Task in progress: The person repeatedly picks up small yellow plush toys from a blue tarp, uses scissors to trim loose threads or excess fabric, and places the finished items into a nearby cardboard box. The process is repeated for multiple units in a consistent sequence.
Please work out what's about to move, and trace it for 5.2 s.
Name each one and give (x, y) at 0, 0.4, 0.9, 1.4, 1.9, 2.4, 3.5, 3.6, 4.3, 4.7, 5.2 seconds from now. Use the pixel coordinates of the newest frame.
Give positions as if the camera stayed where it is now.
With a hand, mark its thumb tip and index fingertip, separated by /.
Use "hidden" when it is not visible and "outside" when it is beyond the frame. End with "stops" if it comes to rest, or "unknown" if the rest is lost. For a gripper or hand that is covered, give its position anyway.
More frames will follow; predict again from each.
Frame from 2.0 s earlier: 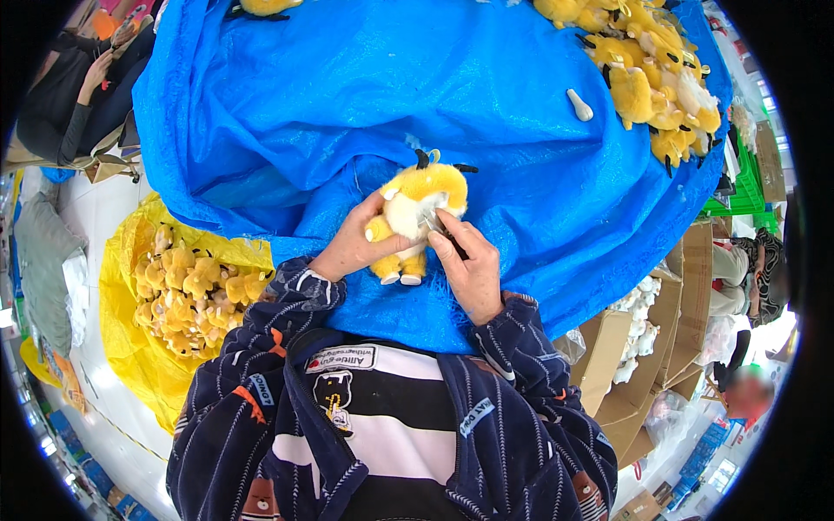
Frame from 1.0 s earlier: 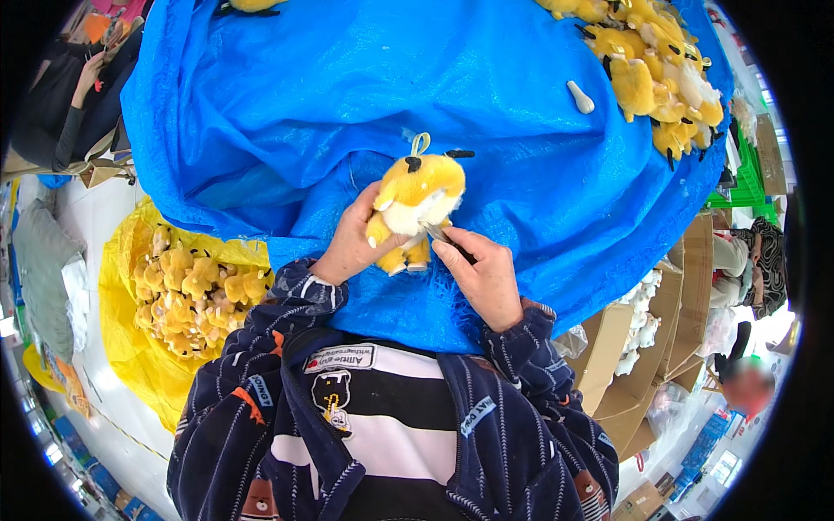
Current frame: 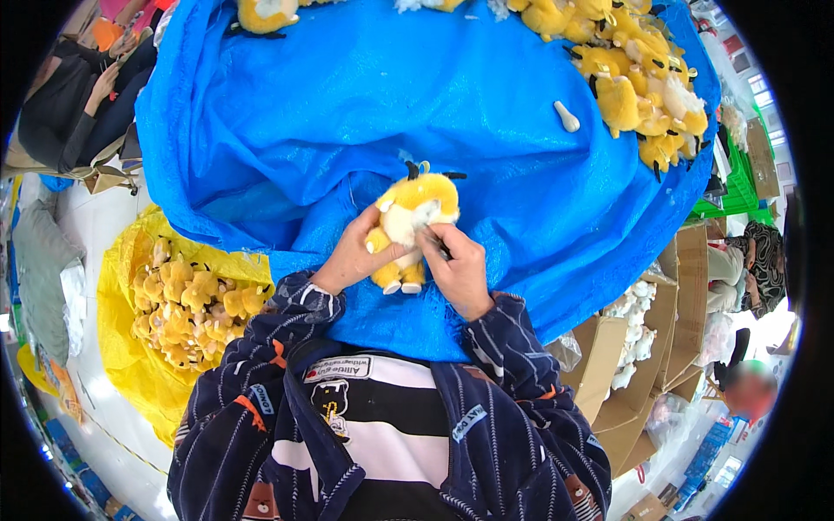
yellow plush toy with black horns: (412, 225) (409, 233) (405, 231) (410, 237) (394, 236) (393, 243) (402, 215) (402, 215) (396, 203) (393, 201) (384, 206)
small black thread scissors: (437, 242) (450, 228) (478, 231) (463, 235) (432, 251) (423, 255) (480, 234) (479, 236) (455, 264) (435, 268) (440, 269)
left hand: (409, 246)/(403, 203) (409, 252)/(406, 207) (399, 242)/(402, 204) (405, 251)/(406, 212) (379, 215)/(384, 188) (383, 222)/(382, 193) (396, 229)/(400, 197) (396, 229)/(401, 198) (385, 207)/(397, 188) (388, 207)/(395, 181) (370, 189)/(371, 167)
right hand: (418, 243)/(426, 231) (432, 219)/(438, 204) (448, 231)/(449, 221) (437, 234)/(445, 209) (417, 253)/(428, 228) (405, 259)/(414, 233) (452, 229)/(448, 217) (454, 228)/(456, 211) (423, 260)/(428, 236) (418, 267)/(425, 247) (420, 261)/(435, 259)

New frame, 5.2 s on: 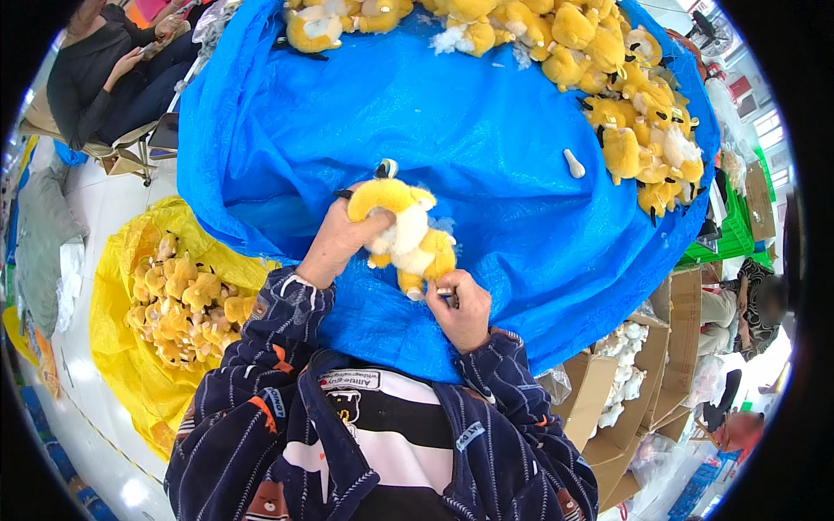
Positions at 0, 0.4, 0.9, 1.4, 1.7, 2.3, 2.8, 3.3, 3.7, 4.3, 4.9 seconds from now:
yellow plush toy with black horns: (401, 232) (416, 224) (402, 234) (391, 244) (253, 256) hidden hidden hidden hidden hidden hidden
yellow plush toy with black horns: (620, 151) (620, 151) (620, 151) (620, 151) (620, 151) (620, 151) (608, 130) (457, 202) (422, 242) (423, 265) (411, 275)
small black thread scissors: (447, 294) (468, 284) (425, 320) (440, 297) (476, 252) hidden hidden (499, 273) (488, 268) hidden hidden
left hand: (391, 214)/(393, 194) (375, 200)/(363, 170) (379, 213)/(394, 206) (355, 220)/(383, 210) (219, 246)/(222, 204) (276, 231)/(271, 206) (411, 276)/(414, 264) (414, 226)/(443, 227) (426, 270)/(434, 242) (415, 271)/(417, 241) (401, 269)/(411, 244)
right hand: (429, 286)/(443, 285) (443, 276)/(456, 276) (422, 308)/(421, 295) (413, 287)/(420, 287) (453, 244)/(458, 240) (607, 156)/(634, 150) (605, 137)/(619, 137) (484, 273)/(487, 236) (463, 262)/(477, 234) (437, 263)/(450, 242) (418, 272)/(428, 250)

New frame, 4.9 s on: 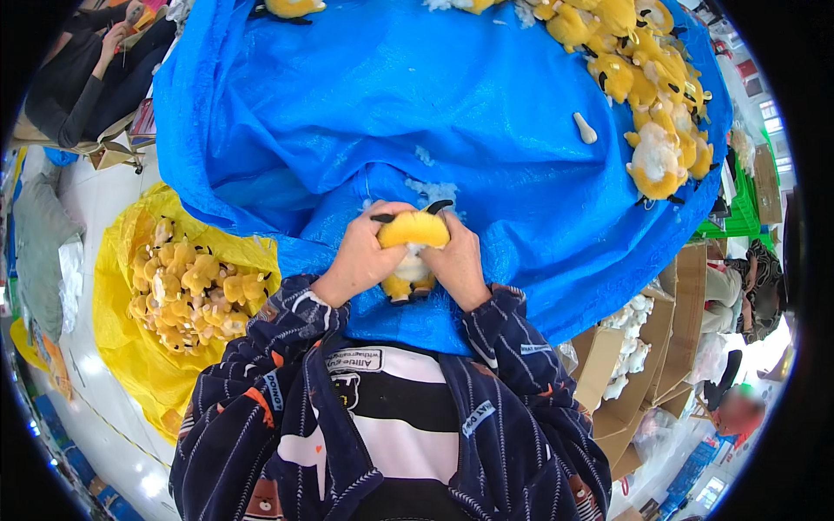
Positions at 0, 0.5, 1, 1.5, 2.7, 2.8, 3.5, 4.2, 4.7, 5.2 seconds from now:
yellow plush toy with black horns: (412, 247) (414, 253) (418, 246) (417, 249) (436, 223) (436, 226) (399, 198) (395, 191) (391, 198) hidden
small black thread scissors: hidden hidden hidden hidden (439, 251) (438, 252) (473, 239) (431, 267) (453, 255) (600, 215)
left hand: (401, 241)/(411, 214) (406, 235)/(407, 218) (418, 245)/(419, 214) (408, 236)/(417, 215) (425, 250)/(425, 211) (427, 254)/(426, 212) (400, 215)/(406, 192) (404, 206)/(402, 179) (392, 235)/(397, 216) (115, 321)/(92, 221)
right hand: (419, 243)/(430, 220) (419, 248)/(432, 228) (427, 246)/(440, 221) (422, 245)/(432, 224) (431, 250)/(435, 220) (426, 255)/(433, 226) (456, 235)/(460, 214) (428, 266)/(426, 236) (429, 243)/(440, 251) (636, 199)/(650, 199)

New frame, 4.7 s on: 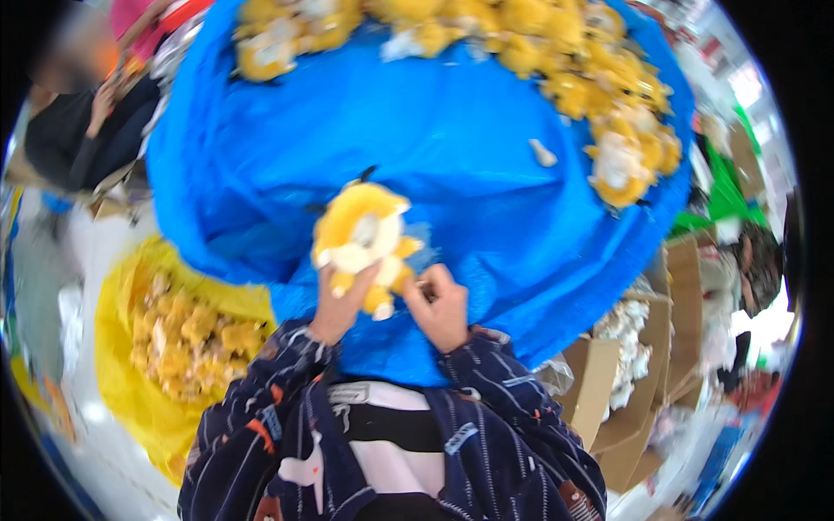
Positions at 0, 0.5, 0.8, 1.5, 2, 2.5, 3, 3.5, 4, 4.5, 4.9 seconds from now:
yellow plush toy with black horns: (620, 165) (620, 165) (601, 165) (393, 290) (389, 278) (400, 277) (386, 284) stops
small black thread scissors: (427, 290) (566, 230) (630, 197) hidden hidden hidden hidden hidden (451, 261) (404, 288) (433, 294)
left hand: (369, 278)/(372, 260) (125, 365)/(100, 276) (277, 282)/(300, 232) (395, 310)/(400, 279) (389, 288)/(389, 267) (384, 290)/(375, 267) (374, 279)/(365, 252) (376, 281)/(373, 246) (380, 285)/(381, 259) (384, 275)/(384, 257) (386, 280)/(385, 255)
right hand: (403, 282)/(416, 288) (599, 208)/(614, 205) (613, 185)/(619, 180) (411, 263)/(406, 231) (401, 276)/(411, 234) (410, 267)/(423, 238) (394, 281)/(414, 232) (392, 290)/(404, 262) (410, 272)/(414, 251) (398, 286)/(398, 280) (412, 294)/(418, 276)

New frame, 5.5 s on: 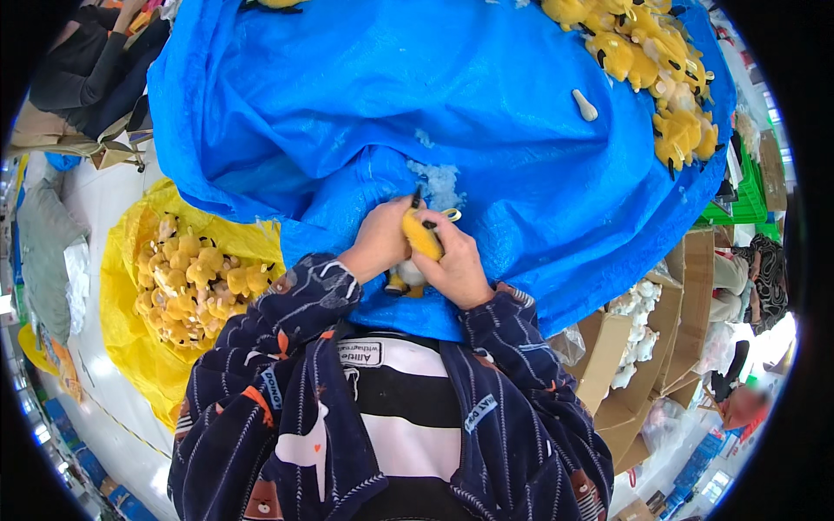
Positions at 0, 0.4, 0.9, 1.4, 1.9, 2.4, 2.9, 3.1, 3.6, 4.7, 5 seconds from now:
yellow plush toy with black horns: (416, 247) (431, 237) (423, 246) (457, 229) (432, 190) (414, 177) (417, 184) (415, 183) (418, 187) (423, 171) (419, 173)
small black thread scissors: (470, 227) (476, 217) (498, 214) (519, 210) (513, 207) (506, 204) (461, 252) (473, 251) (465, 244) (487, 233) (478, 236)
left hand: (420, 234)/(419, 204) (427, 283)/(434, 238) (426, 286)/(425, 268) (384, 196)/(384, 152) (432, 213)/(440, 190) (415, 197)/(421, 181) (415, 233)/(432, 201) (410, 236)/(430, 204) (422, 224)/(427, 197) (420, 218)/(416, 183) (396, 195)/(395, 186)
right hand: (419, 245)/(423, 212) (450, 230)/(449, 206) (433, 242)/(434, 220) (483, 208)/(485, 191) (485, 193)/(500, 182) (485, 195)/(471, 192) (439, 240)/(453, 224) (447, 242)/(463, 228) (443, 236)/(449, 228) (456, 222)/(468, 216) (449, 229)/(461, 223)

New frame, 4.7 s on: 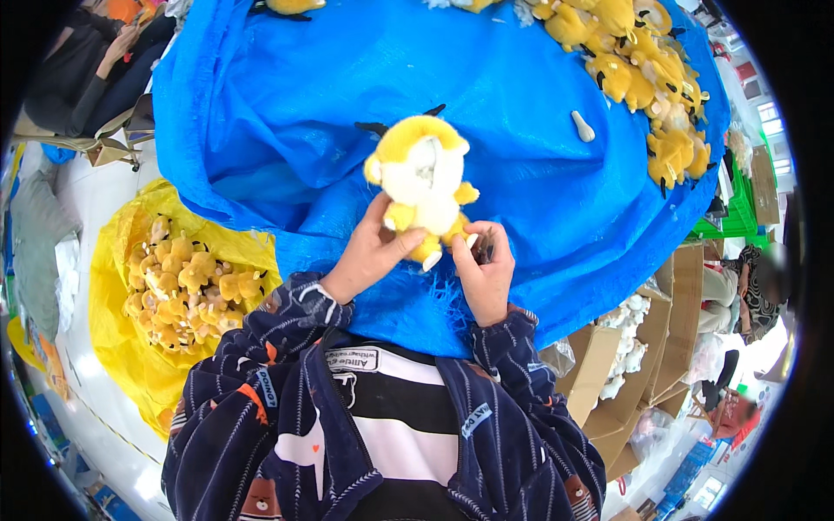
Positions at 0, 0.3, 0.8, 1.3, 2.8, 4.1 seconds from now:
yellow plush toy with black horns: (421, 185) (418, 188) (421, 200) (413, 208) (418, 214) hidden
yellow plush toy with black horns: (619, 81) (619, 81) (619, 81) (619, 81) (619, 81) (623, 61)
small black thread scissors: (482, 247) (473, 251) (485, 247) (429, 237) (505, 230) (682, 75)
left hand: (417, 232)/(413, 197) (395, 209)/(393, 200) (378, 200)/(402, 198) (395, 214)/(411, 217) (418, 246)/(414, 210) (368, 226)/(384, 206)
right hand: (452, 237)/(464, 230) (446, 243)/(458, 237) (454, 243)/(466, 234) (426, 250)/(427, 223) (463, 231)/(473, 204) (660, 52)/(646, 46)

